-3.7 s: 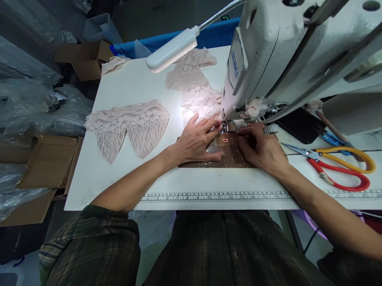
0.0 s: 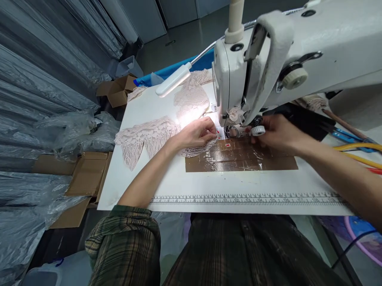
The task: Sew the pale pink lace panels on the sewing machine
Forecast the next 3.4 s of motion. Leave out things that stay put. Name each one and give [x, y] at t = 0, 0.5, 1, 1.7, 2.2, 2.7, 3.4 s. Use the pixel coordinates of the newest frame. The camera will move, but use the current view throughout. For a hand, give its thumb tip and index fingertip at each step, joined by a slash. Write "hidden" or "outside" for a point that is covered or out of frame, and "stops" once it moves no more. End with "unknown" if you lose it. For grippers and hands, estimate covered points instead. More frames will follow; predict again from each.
pale pink lace panel: [197, 143] [200, 145] [200, 146] [200, 146] [197, 119] [199, 113] [192, 119]
left hand: [215, 137]/[214, 138] [217, 136]/[221, 129] [214, 136]/[220, 131] [216, 136]/[218, 132] [198, 130]/[197, 132] [197, 99]/[203, 100] [196, 196]/[197, 164]
right hand: [243, 126]/[244, 136] [221, 138]/[223, 137] [222, 137]/[225, 138] [226, 140]/[221, 140] [236, 141]/[238, 145] [234, 139]/[235, 142] [246, 164]/[240, 155]

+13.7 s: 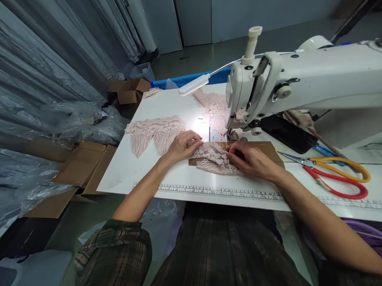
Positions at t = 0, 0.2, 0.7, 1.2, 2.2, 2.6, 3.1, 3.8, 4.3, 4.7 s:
pale pink lace panel: [215, 157] [218, 162] [224, 158] [224, 157] [212, 162] stops
left hand: [204, 144]/[199, 146] [208, 152]/[200, 152] [217, 128]/[221, 130] [217, 131]/[220, 132] [216, 161]/[213, 147] [211, 156]/[206, 136] [208, 156]/[204, 141] [210, 156]/[204, 139] stops
right hand: [228, 158]/[232, 160] [235, 173]/[234, 168] [243, 149]/[240, 144] [241, 155]/[235, 147] [220, 145]/[219, 145] [230, 157]/[222, 150] [227, 149]/[221, 142] [233, 152]/[223, 147] [234, 159]/[221, 157] [233, 160]/[221, 157]

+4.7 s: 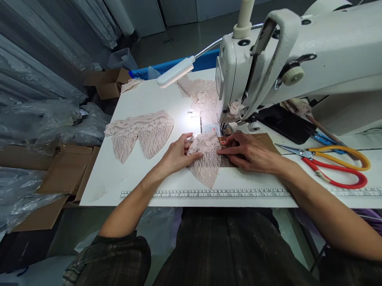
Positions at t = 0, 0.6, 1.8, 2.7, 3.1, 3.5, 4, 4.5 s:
pale pink lace panel: [206, 157] [207, 162] [211, 158] [214, 157] [213, 158] [213, 155] [214, 149] [211, 142]
left hand: [203, 155]/[193, 135] [220, 157]/[218, 142] [221, 153]/[221, 138] [221, 148]/[221, 137] [220, 151]/[221, 146] [220, 151]/[221, 141] [220, 144]/[220, 134] [216, 127]/[214, 117]
right hand: [229, 157]/[216, 155] [229, 157]/[217, 155] [230, 152]/[221, 152] [232, 152]/[221, 150] [231, 152]/[222, 150] [232, 151]/[222, 147] [229, 149]/[221, 140] [229, 149]/[220, 141]

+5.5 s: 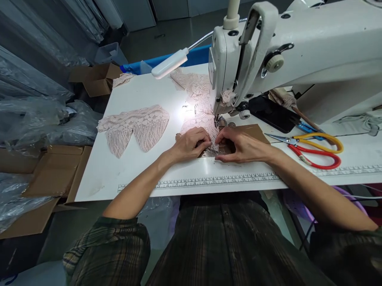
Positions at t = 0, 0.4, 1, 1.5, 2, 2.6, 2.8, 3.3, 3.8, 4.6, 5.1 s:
left hand: [210, 143]/[208, 147] [211, 143]/[213, 143] [213, 145]/[212, 148] [211, 143]/[213, 142] [213, 146]/[213, 147] [211, 148]/[214, 149] [211, 147]/[211, 150] [212, 146]/[214, 147] [215, 143]/[214, 143] [214, 142]/[214, 143] [214, 146]/[214, 147]
right hand: [218, 156]/[218, 147] [222, 144]/[218, 142] [218, 156]/[215, 145] [221, 145]/[216, 141] [222, 153]/[213, 152] [231, 131]/[221, 131] [228, 141]/[216, 139] [228, 140]/[216, 137] [232, 130]/[224, 126] [229, 137]/[218, 134] [229, 138]/[217, 135]

